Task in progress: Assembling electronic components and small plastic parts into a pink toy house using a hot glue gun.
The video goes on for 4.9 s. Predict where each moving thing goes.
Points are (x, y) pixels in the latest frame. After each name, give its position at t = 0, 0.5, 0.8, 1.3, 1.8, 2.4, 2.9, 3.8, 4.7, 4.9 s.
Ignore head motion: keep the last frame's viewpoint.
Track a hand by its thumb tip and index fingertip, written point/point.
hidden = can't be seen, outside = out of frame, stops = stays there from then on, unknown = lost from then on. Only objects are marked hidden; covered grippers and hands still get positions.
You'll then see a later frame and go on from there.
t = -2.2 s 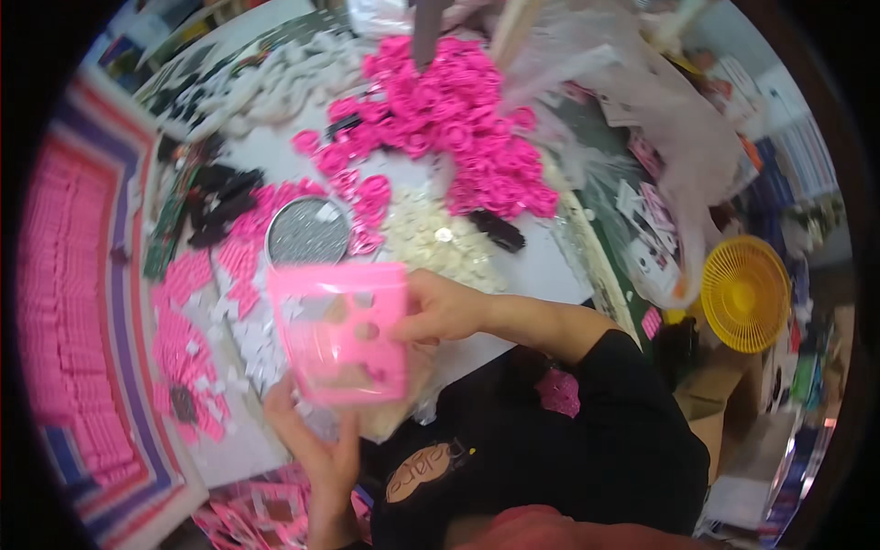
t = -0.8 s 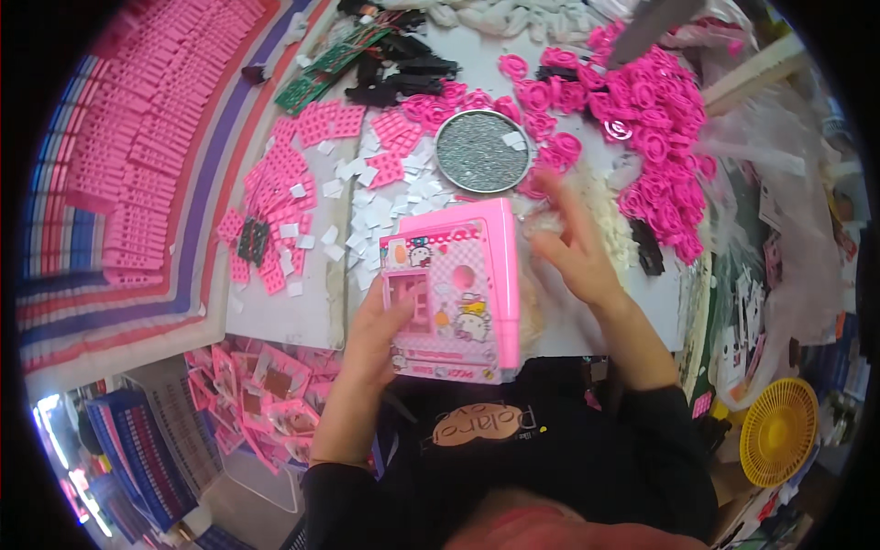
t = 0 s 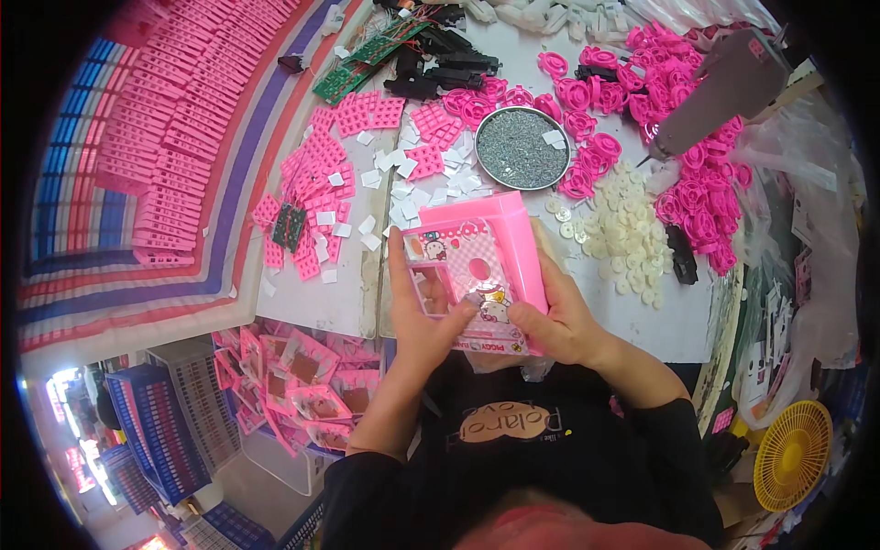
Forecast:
pink plastic toy panel: (487, 265) (492, 266) (484, 273) (461, 266) (445, 264) (441, 256) (464, 241) (501, 291) stops
Hello Kitty printed card: (465, 286) (461, 296) (460, 300) (460, 287) (446, 285) (439, 273) (459, 257) hidden hidden hidden
left hand: (473, 300)/(388, 230) (475, 311)/(389, 246) (475, 316)/(405, 252) (384, 256)/(384, 229) (359, 261)/(383, 245) (361, 253)/(384, 245) (391, 276)/(417, 276) (467, 361)/(478, 348) (500, 361)/(512, 317) (513, 290)/(506, 264)
right hand: (508, 311)/(500, 248) (496, 340)/(496, 258) (495, 340)/(482, 266) (518, 345)/(495, 277) (514, 344)/(496, 280) (499, 322)/(486, 276) (512, 306)/(505, 268) (555, 310)/(528, 262) (557, 205)/(554, 193) (552, 222)/(546, 207)

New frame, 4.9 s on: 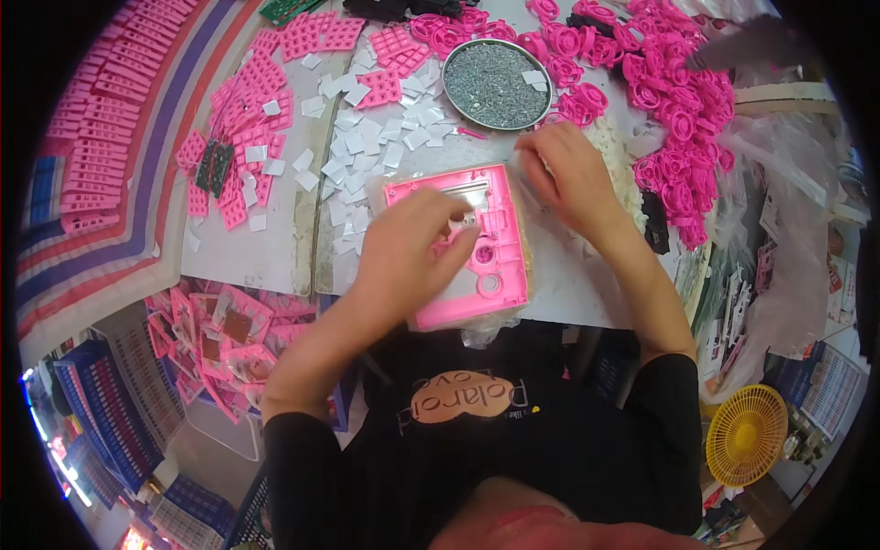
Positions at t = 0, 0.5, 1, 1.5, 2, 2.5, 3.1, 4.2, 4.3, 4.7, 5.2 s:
small white plastic disc: (535, 148) (484, 219) (484, 233) (484, 246) (484, 257) (484, 257) (484, 257) (484, 257) (484, 257) hidden hidden
grey electric screwdriver: (749, 45) (749, 45) (749, 45) (749, 45) (749, 45) (683, 213) (636, 256) (712, 152) (705, 154) (736, 95) (736, 95)
pink button keypad: hidden hidden hidden hidden hidden hidden hidden (296, 39) (296, 40) (447, 259) (443, 270)
left hand: (475, 243)/(469, 213) (484, 247)/(474, 231) (457, 281)/(465, 253) (462, 242)/(462, 220) (501, 86)/(491, 86) (483, 253)/(484, 245) (482, 277)/(473, 256) (298, 39)/(291, 26) (301, 44)/(297, 30) (412, 266)/(415, 255) (406, 315)/(398, 277)
right hand: (523, 168)/(519, 152) (493, 217)/(498, 202) (492, 252)/(499, 244) (489, 247)/(496, 239) (775, 134)/(791, 124) (561, 239)/(578, 159) (513, 268)/(532, 223) (626, 161)/(633, 105) (620, 150)/(630, 101) (513, 260)/(563, 208) (449, 282)/(443, 264)

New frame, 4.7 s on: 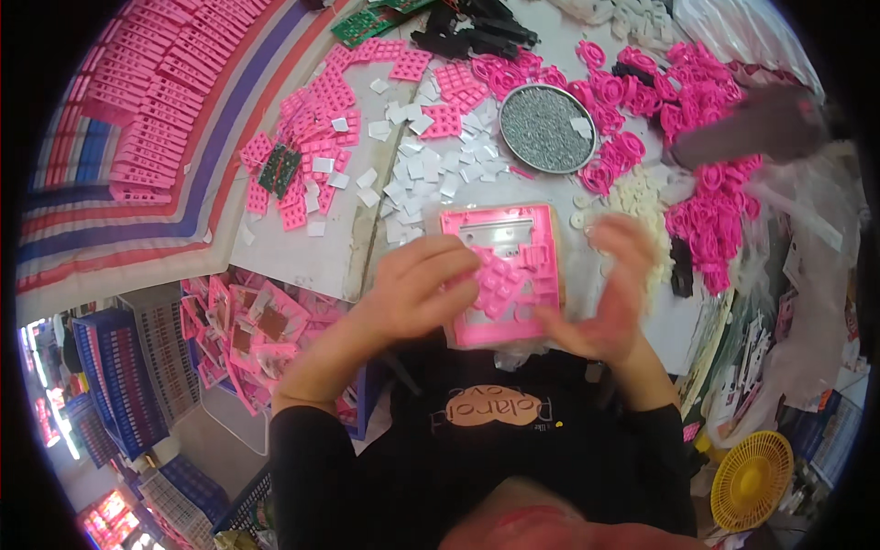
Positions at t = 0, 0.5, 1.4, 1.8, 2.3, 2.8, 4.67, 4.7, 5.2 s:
pink button keypad: (495, 283) (486, 294) (475, 275) stops
brown-backed wired circuit board: hidden hidden hidden (383, 19) (399, 88) (426, 113) (428, 245) (437, 248) (466, 336)
green wired circuit board: hidden hidden hidden hidden (418, 110) (438, 152) (393, 97) stops
left hand: (462, 286)/(468, 276) (448, 331)/(447, 295) (419, 70)/(412, 55) (404, 1)/(393, 11) (365, 56)/(364, 61) (431, 96)/(422, 97) (431, 263)/(452, 241) (440, 266)/(460, 245) (458, 340)/(468, 335)
right hand: (553, 291)/(600, 248) (492, 305)/(489, 288) (480, 357)/(467, 276) (484, 358)/(463, 282) (490, 282)/(482, 251) (497, 291)/(492, 273) (497, 212)/(477, 225) (493, 222)/(470, 233) (635, 334)/(623, 324)

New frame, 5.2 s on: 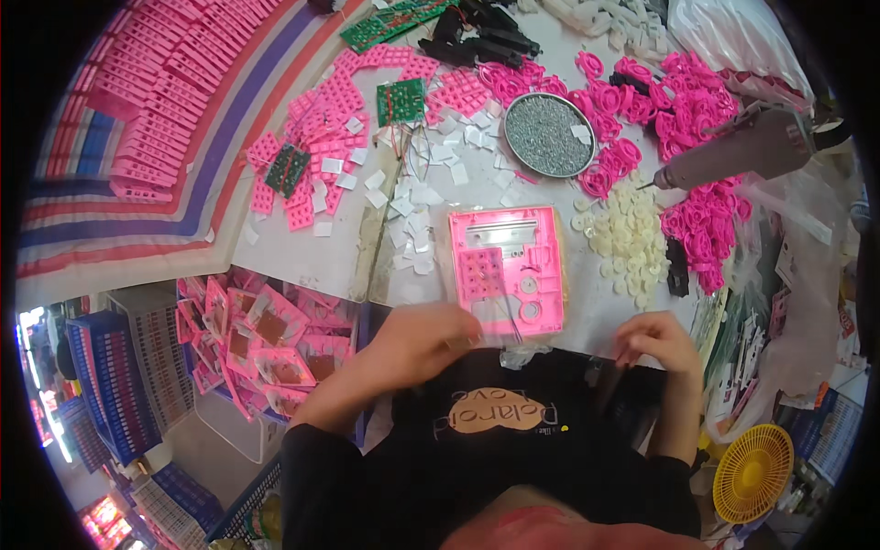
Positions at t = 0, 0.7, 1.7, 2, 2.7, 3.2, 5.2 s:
grey electric screwdriver: (740, 151) (740, 151) (740, 151) (740, 151) (740, 151) (740, 151) (649, 276)
brown-backed wired circuit board: (472, 334) (500, 280) (485, 267) (484, 265) (485, 277) stops
left hand: (464, 339)/(474, 332) (458, 374)/(465, 333) (479, 333)/(479, 296) (473, 331)/(480, 296) (544, 151)/(542, 142) (538, 146)/(520, 150) (492, 297)/(484, 289)
right hand: (633, 329)/(622, 321) (505, 284)/(490, 256) (499, 328)/(493, 283) (495, 328)/(490, 282) (493, 331)/(491, 291) (502, 331)/(490, 291) (520, 282)/(536, 259)

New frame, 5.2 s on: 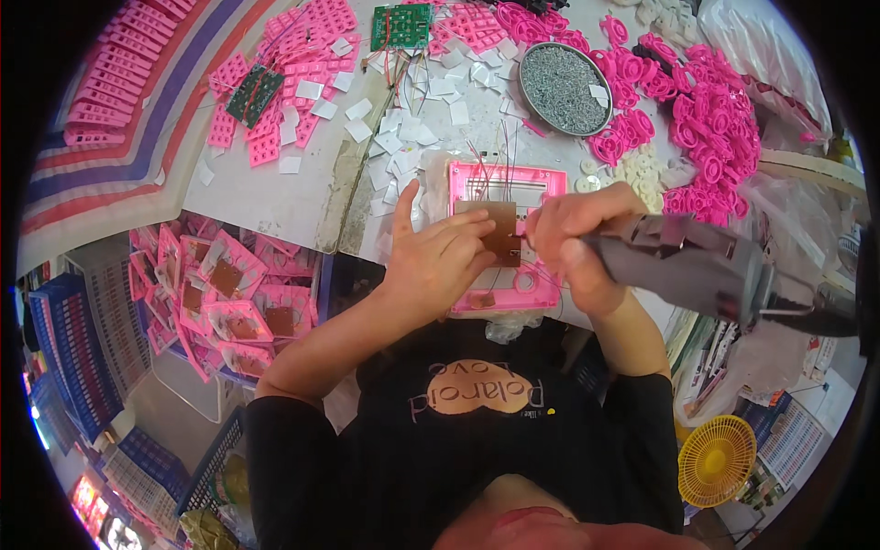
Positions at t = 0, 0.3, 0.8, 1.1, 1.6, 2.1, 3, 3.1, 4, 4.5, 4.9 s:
grey electric screwdriver: (667, 261) (639, 255) (694, 278) (722, 282) (726, 262) (666, 287) (669, 317) (669, 315) (596, 246) (713, 158) (760, 117)
left hand: (484, 256)/(478, 247) (485, 255)/(470, 257) (499, 251)/(498, 241) (515, 244)/(520, 234) (575, 91)/(570, 81) (564, 85)/(551, 79) (473, 270)/(476, 265) (475, 269)/(474, 265) (454, 291)/(447, 281) (471, 297)/(468, 293) (458, 274)/(463, 268)
right hand: (544, 249)/(564, 224) (522, 233)/(545, 217) (619, 287)/(606, 238) (659, 295)/(658, 248) (652, 262)/(662, 224) (573, 291)/(575, 260) (554, 334)/(554, 292) (556, 331)/(557, 287) (456, 236)/(478, 219) (554, 197)/(578, 107) (492, 257)/(473, 210)

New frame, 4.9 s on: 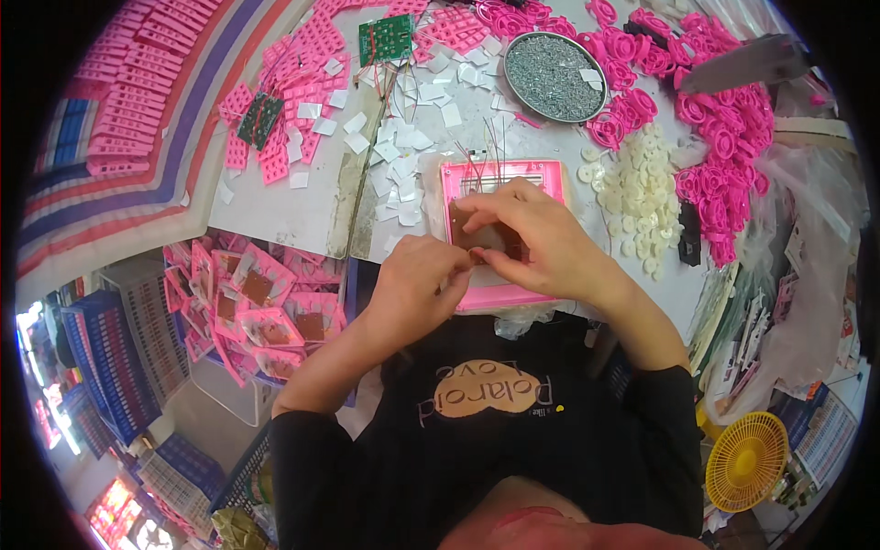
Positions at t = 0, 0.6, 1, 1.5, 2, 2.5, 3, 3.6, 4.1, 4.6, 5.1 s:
left hand: (462, 272)/(465, 265) (463, 263)/(457, 251) (468, 288)/(455, 277) (468, 281)/(460, 282) (472, 284)/(459, 283) (472, 283)/(455, 283) (469, 285)/(457, 283) (473, 286)/(463, 286) (481, 268)/(482, 273) (491, 266)/(493, 264) (481, 252)/(479, 250)
right hand: (491, 253)/(465, 207) (503, 261)/(496, 227) (507, 297)/(512, 284) (504, 314)/(502, 303) (503, 313)/(502, 303) (502, 313)/(502, 303) (502, 312)/(503, 304) (495, 311)/(499, 303) (500, 283)/(500, 268) (511, 268)/(507, 256) (496, 279)/(499, 268)

